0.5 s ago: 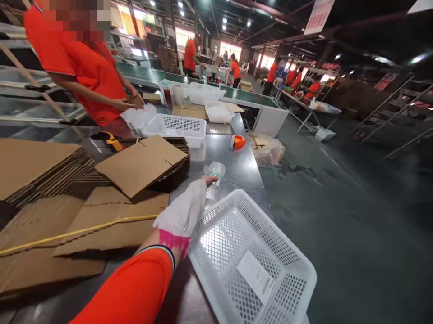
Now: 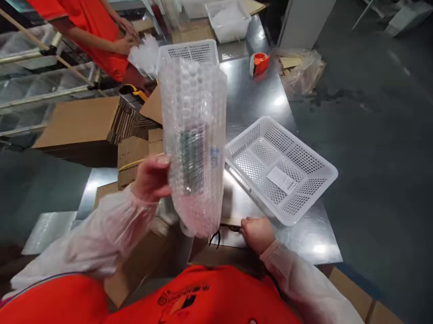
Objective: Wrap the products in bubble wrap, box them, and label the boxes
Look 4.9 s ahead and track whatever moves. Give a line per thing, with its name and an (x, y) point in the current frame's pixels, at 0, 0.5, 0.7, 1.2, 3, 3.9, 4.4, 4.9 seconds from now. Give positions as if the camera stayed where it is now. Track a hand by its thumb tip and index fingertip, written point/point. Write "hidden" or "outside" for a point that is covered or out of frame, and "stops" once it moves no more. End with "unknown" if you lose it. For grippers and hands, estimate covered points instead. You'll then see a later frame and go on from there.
bubble-wrapped product: (194, 148) (237, 267) (239, 268) (238, 247) (229, 235) hidden hidden hidden
brown cardboard box: (227, 241) (233, 230) (232, 233) (228, 237) (230, 241) (221, 244) (219, 243) (213, 245)
left hand: (171, 133)/(198, 142) (214, 270)/(219, 236) (211, 277)/(222, 241) (225, 245)/(231, 237) (218, 250)/(215, 253) (223, 287)/(221, 240) (196, 260)/(202, 234) (197, 227)/(202, 212)
right hand: (243, 226)/(244, 227) (239, 230)/(243, 227) (246, 234)/(243, 228) (253, 227)/(248, 225) (239, 252)/(239, 240) (233, 225)/(235, 216) (204, 272)/(205, 236) (201, 286)/(192, 259)

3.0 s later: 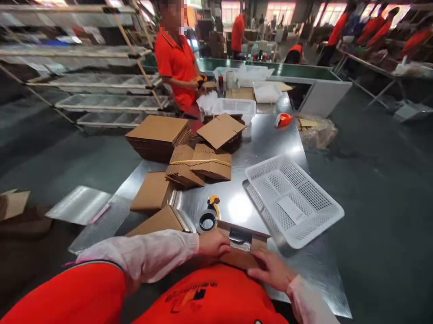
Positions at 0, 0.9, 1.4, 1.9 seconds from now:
brown cardboard box: (240, 249) (230, 252) (231, 247) (223, 249)
left hand: (228, 255)/(224, 258) (225, 295)/(230, 249) (208, 257)/(216, 236) (209, 233)/(216, 222)
right hand: (247, 260)/(247, 252) (245, 235)/(246, 230) (212, 270)/(220, 236) (206, 284)/(203, 256)

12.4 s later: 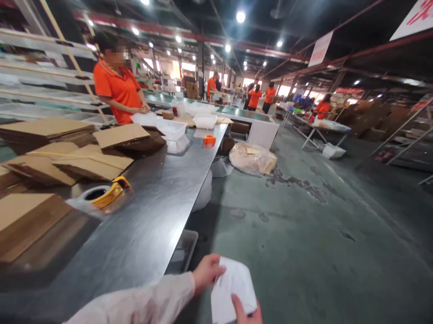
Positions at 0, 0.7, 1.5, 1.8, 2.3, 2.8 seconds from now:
strip of white shipping labels: (232, 290) (101, 271) (21, 278) outside outside outside
left hand: (231, 274)/(225, 270) (125, 203)/(130, 205) outside unknown
right hand: (238, 287)/(240, 289) (97, 289)/(126, 270) (8, 310)/(64, 270) outside outside unknown

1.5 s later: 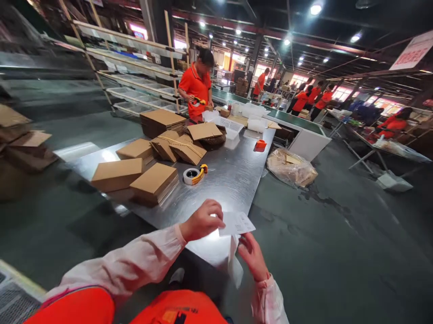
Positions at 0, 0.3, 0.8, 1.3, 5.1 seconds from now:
strip of white shipping labels: (234, 232) (202, 229) (129, 201) (95, 186) hidden
left hand: (223, 223)/(223, 229) (187, 260)/(198, 223) (120, 187)/(140, 186) (92, 176)/(96, 178) unknown
right hand: (235, 244)/(235, 232) (212, 222)/(209, 220) (136, 186)/(144, 192) (88, 173)/(99, 187) unknown

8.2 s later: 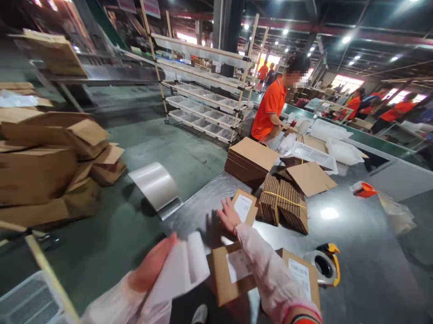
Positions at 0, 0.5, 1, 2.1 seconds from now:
strip of white shipping labels: (176, 272) (190, 273) outside outside
left hand: (177, 232)/(173, 255) (206, 210)/(195, 221) (238, 307)/(233, 301) outside/(263, 323)
right hand: (215, 206)/(217, 203) (222, 284)/(221, 278) outside/(264, 322) outside/(272, 314)

